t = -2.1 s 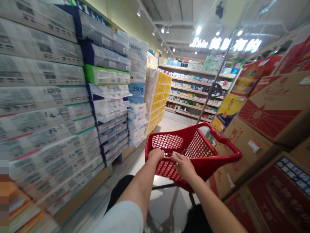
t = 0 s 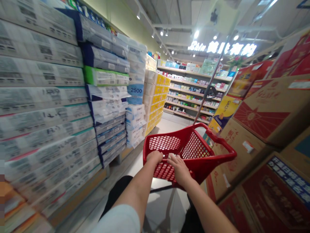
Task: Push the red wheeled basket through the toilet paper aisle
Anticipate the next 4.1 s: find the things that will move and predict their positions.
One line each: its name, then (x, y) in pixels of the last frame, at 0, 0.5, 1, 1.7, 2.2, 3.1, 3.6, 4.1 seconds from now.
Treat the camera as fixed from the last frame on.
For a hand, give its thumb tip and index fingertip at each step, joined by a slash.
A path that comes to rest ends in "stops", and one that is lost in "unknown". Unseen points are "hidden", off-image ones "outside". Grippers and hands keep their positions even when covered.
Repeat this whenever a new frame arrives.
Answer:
patterned cleaning cloth: (171, 157) (170, 158) (175, 157) (178, 157) (177, 158) (180, 157) (176, 158) (177, 161)
right hand: (178, 168)/(168, 160) (177, 167)/(168, 160) (181, 166)/(172, 159) (181, 165)/(174, 159) (180, 164)/(173, 159) (184, 164)/(177, 158) (181, 166)/(173, 159) (178, 170)/(172, 164)

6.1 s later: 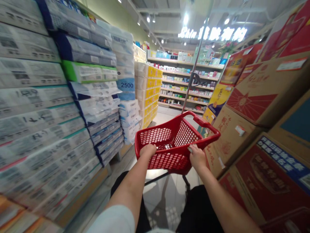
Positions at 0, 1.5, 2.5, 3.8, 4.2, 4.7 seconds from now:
patterned cleaning cloth: (191, 148) (164, 155) (180, 147) (174, 159) (167, 162) (163, 162)
left hand: (154, 144)/(152, 148) (153, 145)/(151, 150) (154, 144)/(153, 147) (163, 145)/(160, 149) stops
right hand: (192, 153)/(189, 147) (165, 158)/(160, 155) (181, 151)/(177, 148) (176, 167)/(170, 163) (170, 169)/(164, 165) (163, 169)/(160, 167)

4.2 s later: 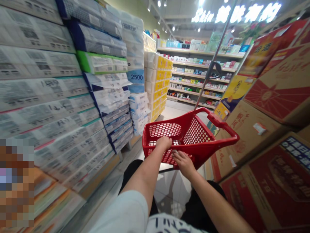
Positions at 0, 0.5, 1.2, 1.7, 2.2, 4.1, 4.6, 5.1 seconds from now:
patterned cleaning cloth: (174, 154) (170, 154) (174, 156) (174, 151) (175, 152) (193, 167) (174, 158) (178, 164)
right hand: (177, 161)/(171, 157) (170, 160)/(167, 158) (173, 159)/(170, 158) (175, 159)/(171, 154) (177, 156)/(173, 151) (195, 161)/(195, 156) (182, 155)/(184, 154) (181, 155)/(182, 154)

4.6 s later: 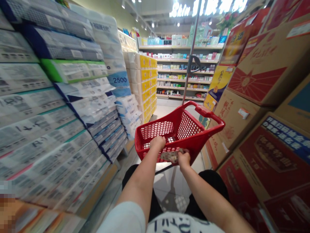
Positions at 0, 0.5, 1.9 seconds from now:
red wheeled shopping basket: (172, 135) (173, 135) (175, 142)
patterned cleaning cloth: (171, 157) (175, 162) (180, 163)

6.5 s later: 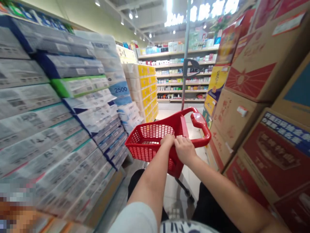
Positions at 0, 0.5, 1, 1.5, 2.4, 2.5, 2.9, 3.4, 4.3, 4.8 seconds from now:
patterned cleaning cloth: (178, 138) (180, 139) (186, 139) (183, 153) (194, 143) (188, 144) (191, 146) (188, 145) (191, 139) (183, 137)
left hand: (175, 136)/(172, 138) (175, 136)/(174, 138) (175, 136)/(174, 139) (178, 134)/(180, 131) (195, 136)/(192, 131) (188, 136)/(188, 135) (190, 137)/(191, 136) (188, 137)/(187, 136) (192, 137)/(191, 135) (185, 139)/(184, 137)
right hand: (178, 143)/(177, 141) (179, 146)/(177, 141) (183, 145)/(181, 141) (181, 137)/(180, 125) (190, 120)/(194, 117) (191, 122)/(194, 118) (190, 121)/(191, 118) (193, 121)/(193, 119) stops

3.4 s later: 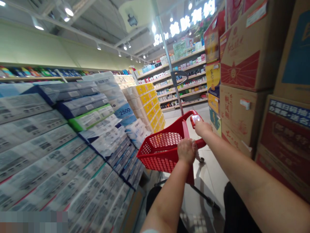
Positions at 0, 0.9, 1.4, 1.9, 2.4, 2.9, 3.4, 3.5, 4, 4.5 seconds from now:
patterned cleaning cloth: (196, 153) (197, 145) (189, 144) (189, 144) (186, 135) (187, 136) (188, 137) (188, 137) (185, 137) (187, 140)
left hand: (194, 143)/(193, 143) (197, 143)/(197, 141) (191, 147)/(190, 145) (188, 142)/(193, 139) (186, 135)/(186, 133) (189, 137)/(190, 134) (190, 139)/(193, 137) (189, 139)/(191, 136) (185, 135)/(185, 133) (188, 137)/(189, 135)

